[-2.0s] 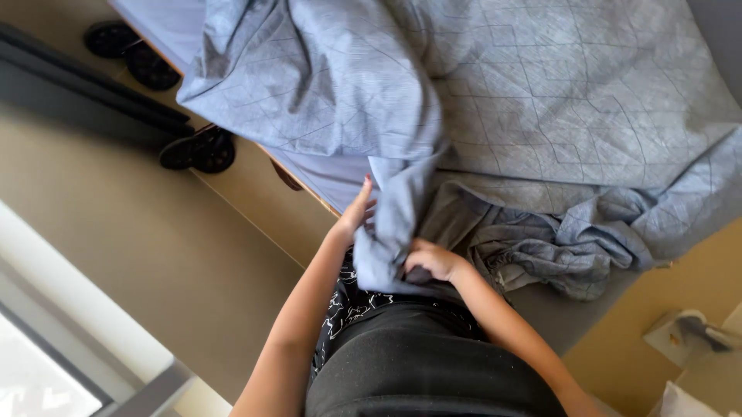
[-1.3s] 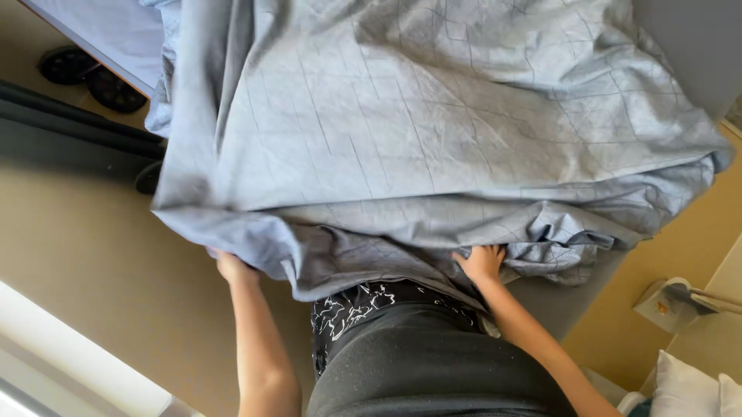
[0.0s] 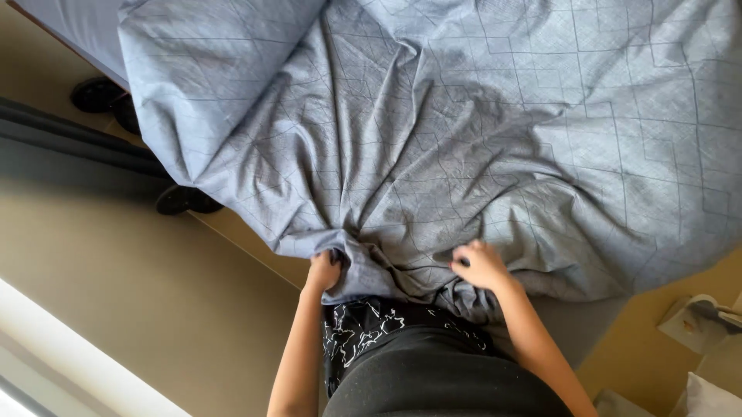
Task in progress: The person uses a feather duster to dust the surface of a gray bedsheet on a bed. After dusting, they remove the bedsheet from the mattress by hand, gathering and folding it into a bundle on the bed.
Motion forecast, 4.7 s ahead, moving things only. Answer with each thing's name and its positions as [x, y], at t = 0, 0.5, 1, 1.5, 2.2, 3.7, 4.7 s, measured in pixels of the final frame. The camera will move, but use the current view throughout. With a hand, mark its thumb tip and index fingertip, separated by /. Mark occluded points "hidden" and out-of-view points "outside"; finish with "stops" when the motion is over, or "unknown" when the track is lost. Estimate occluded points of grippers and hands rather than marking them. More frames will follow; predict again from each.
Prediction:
gray patterned fitted bedsheet: [429, 139] [434, 137] [431, 126] [431, 133] [448, 124] [457, 108] [445, 118]
left hand: [339, 259]/[330, 256] [328, 245]/[324, 255] [155, 132]/[180, 102] [363, 270]/[359, 256] [328, 184]/[335, 169] [203, 113]/[218, 87] [192, 131]/[195, 124]
right hand: [454, 270]/[457, 259] [453, 248]/[459, 241] [672, 150]/[704, 149] [454, 294]/[459, 286] [727, 213]/[717, 202] [670, 137]/[668, 131] [656, 128]/[662, 107]

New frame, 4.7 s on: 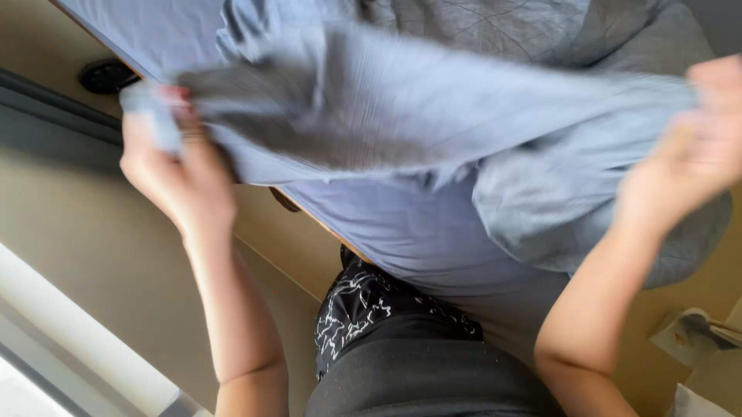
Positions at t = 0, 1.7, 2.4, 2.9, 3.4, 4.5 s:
gray patterned fitted bedsheet: [452, 110] [502, 148] [445, 191] [472, 164] [473, 155] [474, 144]
left hand: [200, 109]/[203, 103] [375, 198]/[370, 151] [135, 130]/[133, 126] [314, 169]/[288, 136] [409, 223]/[395, 177] [344, 147]/[336, 136]
right hand: [662, 132]/[669, 110] [658, 298]/[642, 266] unknown

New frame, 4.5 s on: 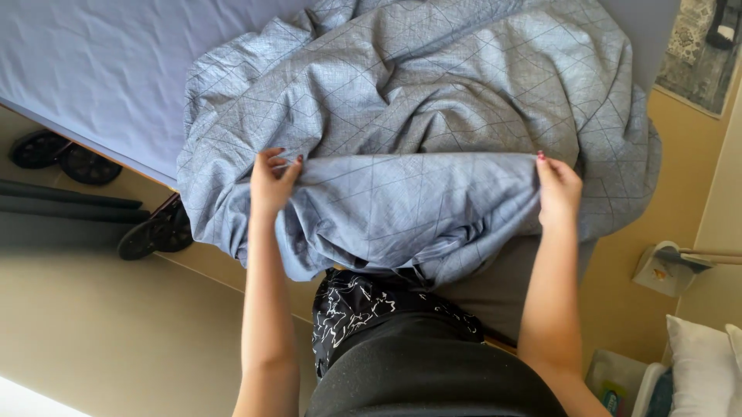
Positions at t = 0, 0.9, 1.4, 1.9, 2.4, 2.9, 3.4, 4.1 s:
gray patterned fitted bedsheet: [423, 133] [426, 155] [430, 155] [425, 152] [434, 141] [440, 133] [434, 147] [406, 165]
left hand: [300, 163]/[290, 154] [347, 180]/[348, 186] [313, 126]/[316, 148] [368, 202]/[365, 180] [393, 212]/[401, 224] [387, 206]/[401, 203] [360, 167]/[372, 175] [245, 211]/[255, 205]
right hand: [540, 159]/[539, 160] [451, 231]/[495, 207] [467, 185]/[507, 169] [433, 172]/[459, 149] [422, 169]/[431, 176] [486, 109]/[489, 116] [416, 137]/[414, 102] [356, 154]/[353, 146]

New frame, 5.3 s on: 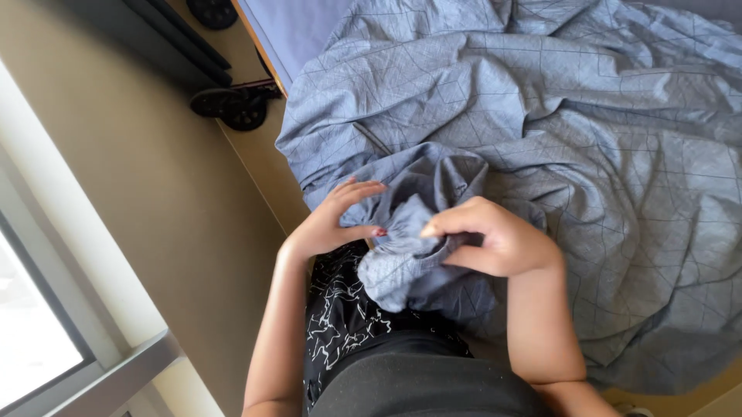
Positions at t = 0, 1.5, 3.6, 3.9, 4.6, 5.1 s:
gray patterned fitted bedsheet: [522, 180] [532, 183] [581, 207] [539, 197] [539, 215] [553, 185]
left hand: [380, 230]/[380, 177] [442, 226]/[448, 191] [270, 32]/[305, 26] [251, 41]/[270, 20] [354, 155]/[331, 126] [384, 129]/[391, 85]
right hand: [450, 256]/[431, 235] [471, 213]/[472, 200] unknown

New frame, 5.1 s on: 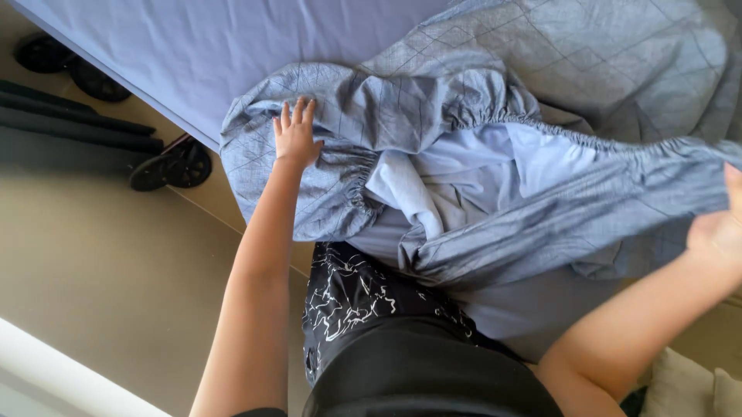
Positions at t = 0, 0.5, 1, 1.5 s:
gray patterned fitted bedsheet: [499, 133] [455, 152] [447, 159] [444, 154]
left hand: [322, 144]/[309, 99] [295, 186]/[285, 149] [266, 179]/[245, 152] [123, 142]/[118, 126]
right hand: [719, 163]/[725, 159] [390, 214]/[378, 179] [447, 203]/[467, 153] [536, 157]/[544, 150]

